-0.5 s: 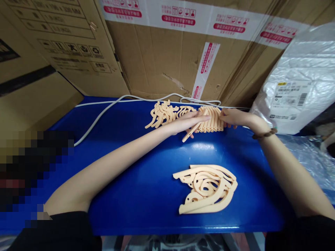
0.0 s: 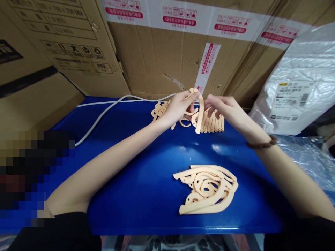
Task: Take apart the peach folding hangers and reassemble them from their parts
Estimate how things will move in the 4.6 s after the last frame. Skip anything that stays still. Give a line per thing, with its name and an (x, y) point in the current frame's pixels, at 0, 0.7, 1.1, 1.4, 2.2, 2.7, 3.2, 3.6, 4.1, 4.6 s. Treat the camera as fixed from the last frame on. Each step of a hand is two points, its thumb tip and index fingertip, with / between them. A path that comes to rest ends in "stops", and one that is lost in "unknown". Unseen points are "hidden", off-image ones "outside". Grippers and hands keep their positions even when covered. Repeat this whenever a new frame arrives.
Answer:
peach folding hanger: (197, 109) (206, 98) (222, 105) (230, 101) (199, 102) (203, 113) (225, 109) (221, 120) hidden hidden
peach folding hanger: (204, 187) (204, 187) (204, 187) (204, 187) (204, 187) (204, 187) (204, 187) (204, 187) (204, 187) (206, 166)
peach hanger hook: hidden hidden (190, 93) (188, 108) hidden hidden hidden hidden hidden hidden
left hand: (200, 91)/(195, 104) (200, 92)/(192, 107) (191, 95)/(191, 105) (190, 108)/(185, 115) (197, 99)/(201, 105) (198, 109)/(195, 117) (166, 99)/(164, 102) (164, 107)/(154, 110) (183, 153)/(176, 143) (193, 153)/(191, 148)
right hand: (207, 98)/(204, 108) (209, 102)/(208, 100) (214, 95)/(213, 105) (221, 89)/(217, 97) (213, 105)/(210, 100) (203, 112)/(200, 118) (225, 110)/(226, 110) (225, 124)/(219, 121) (220, 128)/(215, 126) (204, 150)/(202, 148)

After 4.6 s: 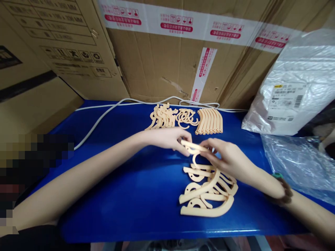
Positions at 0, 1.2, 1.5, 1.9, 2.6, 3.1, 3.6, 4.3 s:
peach folding hanger: (205, 167) (240, 115) (244, 117) (226, 119) (190, 95) (190, 116) (189, 108) (188, 106)
peach curved hanger arm: hidden hidden hidden hidden hidden (211, 97) (223, 117) (220, 119)
small peach hanger clip: hidden (175, 106) (166, 108) hidden hidden hidden hidden hidden
left hand: (192, 155)/(190, 150) (176, 98)/(173, 104) (169, 105)/(160, 108) (175, 97)/(169, 106) (192, 102)/(198, 95) (187, 120)/(191, 117) (193, 112)/(192, 113) (190, 111)/(192, 112)
right hand: (202, 152)/(200, 150) (213, 89)/(205, 98) (222, 79)/(214, 82) (234, 73)/(231, 78) (208, 94)/(205, 91) (214, 98)/(213, 103) (219, 112)/(220, 117) (221, 113)/(220, 119)

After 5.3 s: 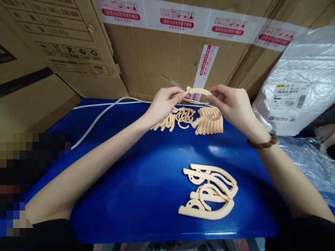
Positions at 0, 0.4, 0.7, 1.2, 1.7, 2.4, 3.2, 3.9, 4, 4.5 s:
peach folding hanger: (203, 98) (225, 108) (228, 108) (211, 83) (199, 97) (214, 96) (211, 115) hidden hidden hidden
peach folding hanger: (211, 196) (211, 196) (211, 196) (211, 196) (211, 196) (211, 196) (211, 196) (211, 196) (211, 196) (207, 173)
peach hanger hook: hidden (190, 95) (187, 110) hidden hidden hidden hidden hidden hidden hidden
small peach hanger clip: hidden hidden hidden hidden hidden (164, 107) (154, 107) hidden hidden hidden
left hand: (187, 94)/(188, 101) (188, 98)/(186, 106) (189, 110)/(185, 112) (189, 88)/(193, 98) (191, 94)/(195, 105) (164, 100)/(164, 105) (158, 106)/(149, 110) (191, 182)/(189, 167) (191, 178)/(189, 169) (197, 135)/(194, 135)
right hand: (206, 97)/(206, 99) (214, 89)/(206, 98) (220, 82)/(213, 86) (227, 82)/(226, 78) (204, 99)/(204, 101) (218, 100)/(214, 95) (212, 122)/(205, 120) (211, 122)/(204, 120) (211, 122)/(203, 118) (199, 142)/(197, 143)

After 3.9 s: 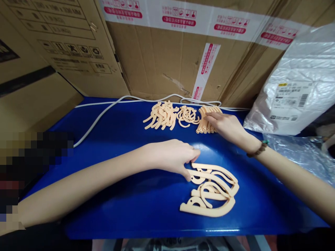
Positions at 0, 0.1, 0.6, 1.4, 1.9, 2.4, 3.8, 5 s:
peach folding hanger: (212, 193) (212, 194) (208, 171) (220, 136) (242, 123) (215, 110) (188, 103) (178, 112)
peach curved hanger arm: hidden hidden hidden hidden hidden hidden (200, 106) (212, 109)
small peach hanger clip: hidden hidden hidden (184, 126) (158, 107) hidden hidden hidden
left hand: (192, 180)/(191, 165) (193, 176)/(191, 167) (199, 133)/(196, 133) (188, 108)/(183, 114) (160, 102)/(156, 107) unknown
right hand: (212, 121)/(206, 119) (213, 121)/(205, 117) (201, 140)/(198, 142) (197, 111)/(202, 122) (212, 89)/(204, 97) (230, 86)/(224, 84) (205, 105)/(201, 111) (212, 111)/(211, 107)

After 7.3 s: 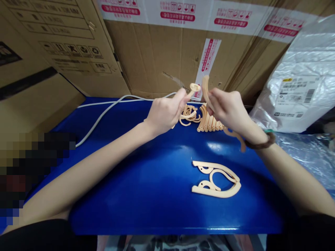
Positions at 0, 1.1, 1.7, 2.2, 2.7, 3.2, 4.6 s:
peach folding hanger: (214, 106) (221, 82) (207, 94) (226, 95) (217, 117) (214, 117) hidden
peach folding hanger: (218, 179) (218, 179) (218, 179) (218, 179) (218, 179) (218, 179) (212, 140)
left hand: (185, 99)/(183, 106) (199, 91)/(202, 94) (202, 91)/(203, 103) (179, 107)/(175, 106) (179, 116)/(178, 108) (162, 98)/(158, 94) (198, 111)/(196, 120)
right hand: (209, 93)/(204, 103) (242, 75)/(248, 70) (213, 99)/(208, 102) (223, 94)/(223, 94) (221, 125)/(216, 125) (218, 124)/(214, 123) (207, 118)/(208, 115)

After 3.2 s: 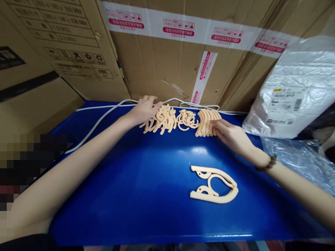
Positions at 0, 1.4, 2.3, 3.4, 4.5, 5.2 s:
peach folding hanger: (216, 184) (209, 145) (228, 144) (195, 106) (189, 115) (183, 120)
left hand: (162, 103)/(157, 99) (197, 117)/(194, 126) (196, 106)/(191, 114) (191, 102)/(194, 115) (192, 128)/(196, 123) (189, 130)/(192, 125)
right hand: (215, 129)/(212, 128) (205, 123)/(205, 120) (205, 116)/(205, 122) (232, 91)/(240, 91) (202, 112)/(197, 107) (216, 114)/(217, 113)

